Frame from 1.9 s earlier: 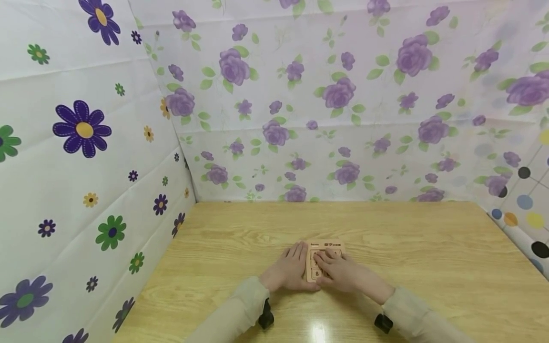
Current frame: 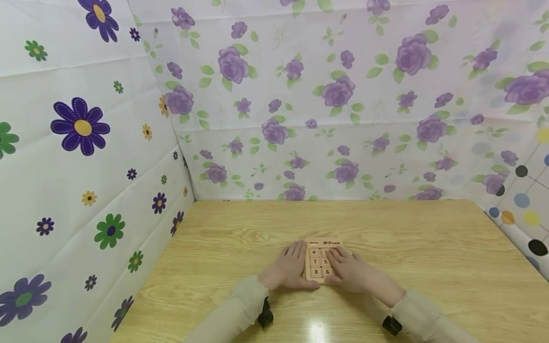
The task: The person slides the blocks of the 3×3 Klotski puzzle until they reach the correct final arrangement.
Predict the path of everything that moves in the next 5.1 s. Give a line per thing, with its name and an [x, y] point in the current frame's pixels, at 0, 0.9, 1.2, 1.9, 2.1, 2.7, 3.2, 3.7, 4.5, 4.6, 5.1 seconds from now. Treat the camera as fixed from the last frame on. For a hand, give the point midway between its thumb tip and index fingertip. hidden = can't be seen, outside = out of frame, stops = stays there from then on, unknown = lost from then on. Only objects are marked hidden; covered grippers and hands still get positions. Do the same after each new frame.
right hand: [322, 262] [324, 265] [328, 269] [330, 273] [330, 272] [329, 267] [328, 263] [330, 264] [333, 281] stops

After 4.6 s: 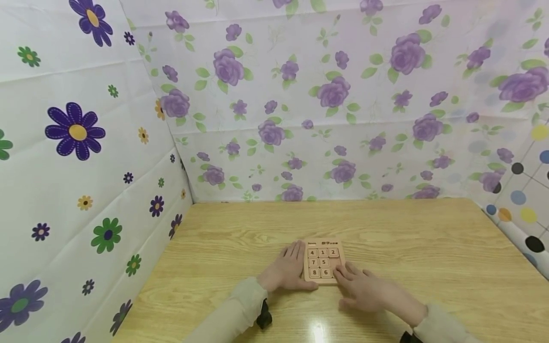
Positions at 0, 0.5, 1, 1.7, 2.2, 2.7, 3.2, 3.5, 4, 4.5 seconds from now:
right hand: [331, 283] [330, 283] [328, 276] [328, 272] [328, 271] [323, 278] unknown

